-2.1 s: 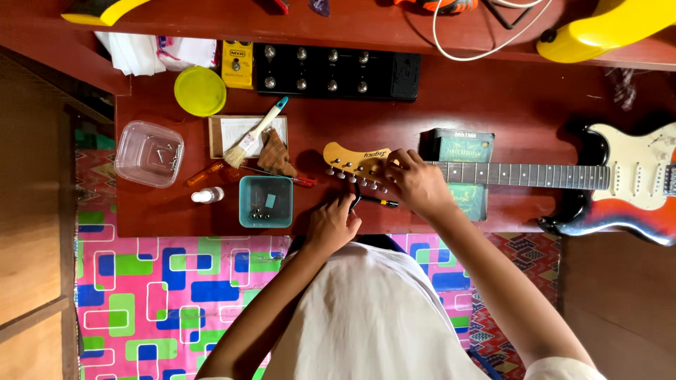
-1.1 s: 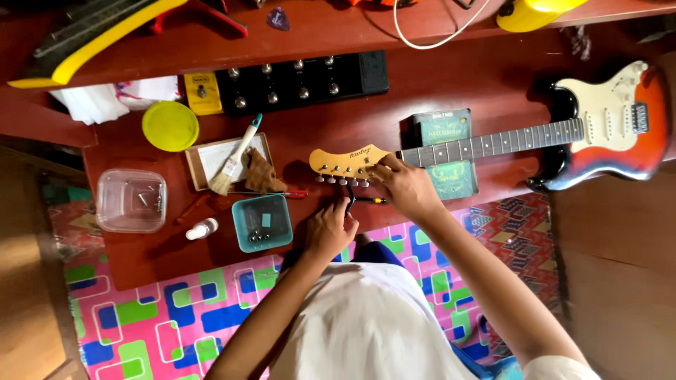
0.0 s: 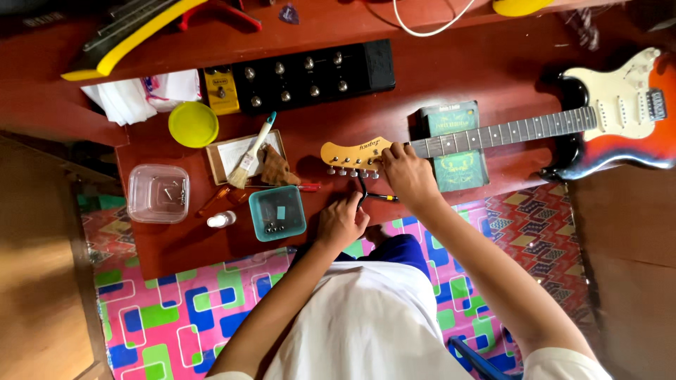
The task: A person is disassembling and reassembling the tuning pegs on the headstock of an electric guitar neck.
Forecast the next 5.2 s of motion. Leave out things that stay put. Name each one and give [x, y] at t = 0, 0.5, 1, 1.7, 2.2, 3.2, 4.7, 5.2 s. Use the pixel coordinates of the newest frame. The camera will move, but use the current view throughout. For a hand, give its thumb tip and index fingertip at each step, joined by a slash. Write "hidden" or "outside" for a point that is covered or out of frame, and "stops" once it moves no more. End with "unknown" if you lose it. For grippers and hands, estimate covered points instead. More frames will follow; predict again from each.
black Y-shaped socket wrench: [367, 194] [366, 204] [367, 204] [369, 203] [382, 223] [399, 150] [408, 138] [404, 144]
left hand: [360, 212]/[361, 200] [359, 218]/[361, 208] [360, 217]/[362, 209] [359, 217]/[361, 208] [373, 243]/[375, 230] [387, 161]/[384, 168] [396, 164]/[393, 167] [355, 115]/[359, 127]
right hand: [382, 167]/[388, 164] [386, 169]/[392, 164] [381, 173]/[391, 164] [384, 174]/[390, 165] [389, 233]/[392, 224] [391, 165]/[386, 164] [385, 142]/[398, 147] [415, 130]/[403, 120]

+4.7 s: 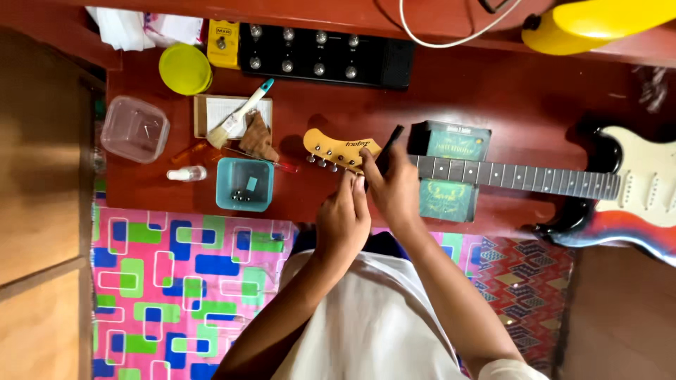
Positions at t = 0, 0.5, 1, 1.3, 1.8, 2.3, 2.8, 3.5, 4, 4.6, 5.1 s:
black Y-shaped socket wrench: [379, 158] [373, 162] [361, 184] [371, 160] [375, 165] [364, 179] [274, 240] [343, 230] [352, 186] stops
left hand: [361, 181]/[362, 181] [333, 116]/[339, 129] [413, 118]/[408, 121] [358, 179]/[351, 175] [342, 132]/[351, 137] [424, 107]/[427, 119] [239, 175]/[268, 177] [223, 183]/[223, 178] [215, 203]/[219, 193] [222, 203]/[224, 195] [227, 202]/[228, 193]
right hand: [361, 152]/[376, 161] [395, 150]/[388, 135] [359, 168]/[366, 171] [351, 162]/[370, 167] [385, 136]/[402, 145] [376, 213]/[368, 189] [359, 180]/[362, 172] [344, 237]/[346, 233] [353, 189]/[363, 194] [259, 198]/[259, 205] [260, 192]/[264, 200]

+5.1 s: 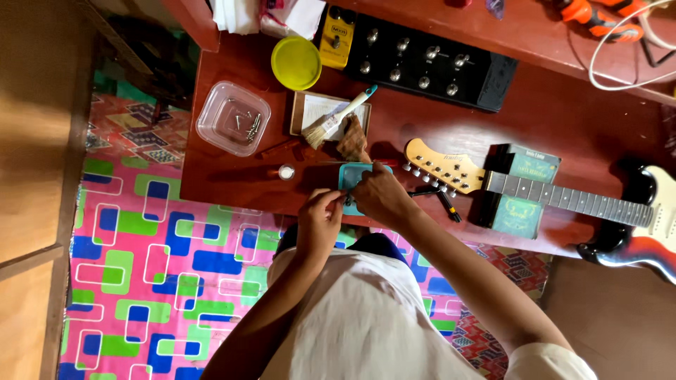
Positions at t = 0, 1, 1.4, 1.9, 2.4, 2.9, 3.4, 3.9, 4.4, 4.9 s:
teal square plastic container: [360, 188] [371, 187] [371, 187] [371, 187] [371, 187] [376, 188] [361, 189] stops
small metal tuner nut: hidden [458, 203] [456, 175] [453, 175] [458, 173] [462, 170] [454, 173] stops
left hand: [340, 202]/[343, 193] [454, 207]/[451, 201] [456, 182]/[448, 174] [449, 181]/[446, 174] [447, 182]/[450, 178] [423, 196]/[428, 189] [346, 195]/[343, 188] [418, 213]/[416, 205] [418, 208]/[428, 197] [424, 207]/[431, 198]
right hand: [363, 194]/[366, 202] [464, 213]/[461, 202] [466, 178]/[456, 173] [462, 173]/[453, 168] [458, 183]/[462, 176] [458, 183]/[468, 172] [451, 182]/[463, 180] [454, 182]/[465, 179] [456, 181]/[462, 180] [455, 184]/[459, 179]

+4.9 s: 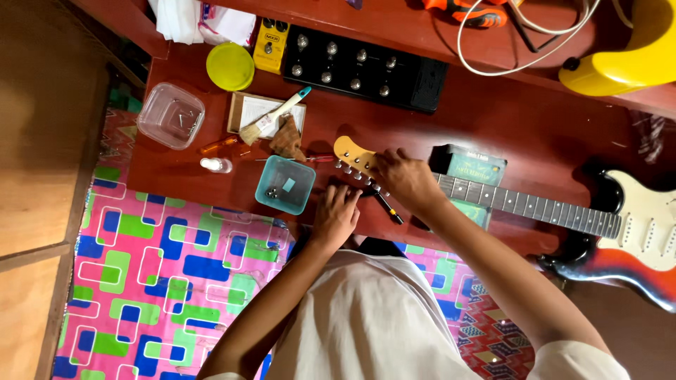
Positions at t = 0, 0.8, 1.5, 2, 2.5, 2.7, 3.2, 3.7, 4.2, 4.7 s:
black Y-shaped socket wrench: [374, 192] [374, 192] [374, 192] [387, 194] [383, 189] [383, 189] [381, 184] [362, 198] [365, 209] [364, 223]
small metal tuner nut: [373, 169] [378, 171] [379, 173] [372, 192] [370, 195] [369, 194] [367, 191] [366, 191] [370, 193] [373, 194]
left hand: [354, 203]/[359, 194] [364, 202]/[367, 198] [352, 156]/[346, 156] [336, 176]/[332, 178] [327, 201]/[323, 190] [339, 220]/[333, 203] [347, 208]/[345, 198] [343, 224]/[339, 211] [343, 228]/[340, 219] [337, 233]/[341, 222]
right hand: [373, 177]/[378, 172] [378, 179]/[383, 172] [377, 174]/[387, 174] [372, 200]/[379, 191] [373, 206]/[377, 197] [371, 200]/[377, 195] [368, 200]/[370, 197] [365, 199]/[367, 190] [373, 201]/[378, 197] [370, 200]/[378, 194]

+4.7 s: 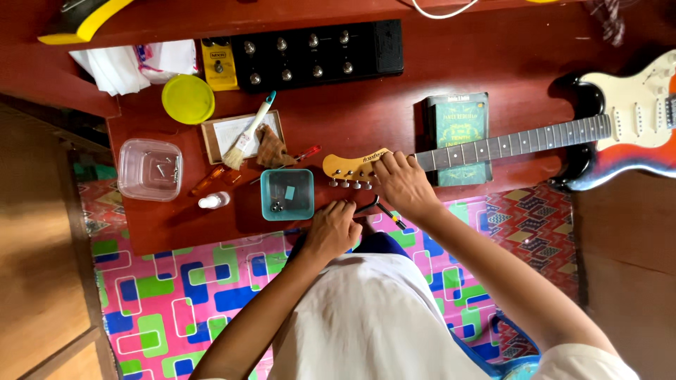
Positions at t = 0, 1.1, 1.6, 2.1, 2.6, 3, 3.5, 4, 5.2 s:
black Y-shaped socket wrench: [376, 204] [386, 158] [389, 171] [381, 171] [377, 155] [392, 177] [409, 178] [399, 157] [398, 168]
left hand: [353, 222]/[353, 210] [362, 168]/[352, 174] [364, 180]/[354, 185] [366, 174]/[360, 179] [385, 189]/[364, 179] [377, 200]/[376, 196] [387, 118]/[393, 115] [417, 164]/[385, 159] [405, 134]/[376, 120]
right hand: [373, 180]/[379, 171] [382, 170]/[389, 170] [377, 179]/[382, 180] [373, 175]/[371, 171] [358, 154]/[363, 165] [360, 146]/[385, 153] [413, 213]/[402, 187] [377, 147]/[386, 172] [375, 167]/[384, 174]

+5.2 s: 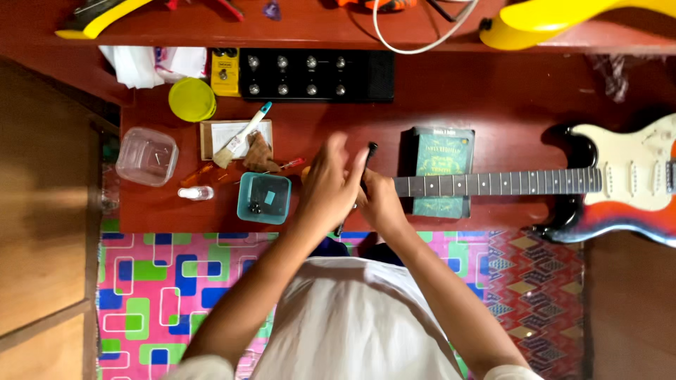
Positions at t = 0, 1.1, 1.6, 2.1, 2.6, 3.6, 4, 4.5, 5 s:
black Y-shaped socket wrench: [357, 185] [370, 197] [289, 208] [295, 227] [345, 184] [353, 148] stops
left hand: [365, 153]/[345, 138] [410, 132]/[409, 145] [268, 122]/[291, 136] [240, 152]/[269, 161] [259, 157]/[265, 155] [240, 214]/[238, 208] [246, 222]/[242, 211] [245, 217]/[245, 208] [245, 214]/[248, 206]
right hand: [347, 184]/[356, 191] [356, 229]/[371, 199] [347, 198]/[350, 196] [331, 210]/[324, 203] [356, 193]/[350, 195] [364, 159]/[368, 151] [278, 211]/[279, 214] [268, 208]/[275, 208] [252, 208]/[259, 209]

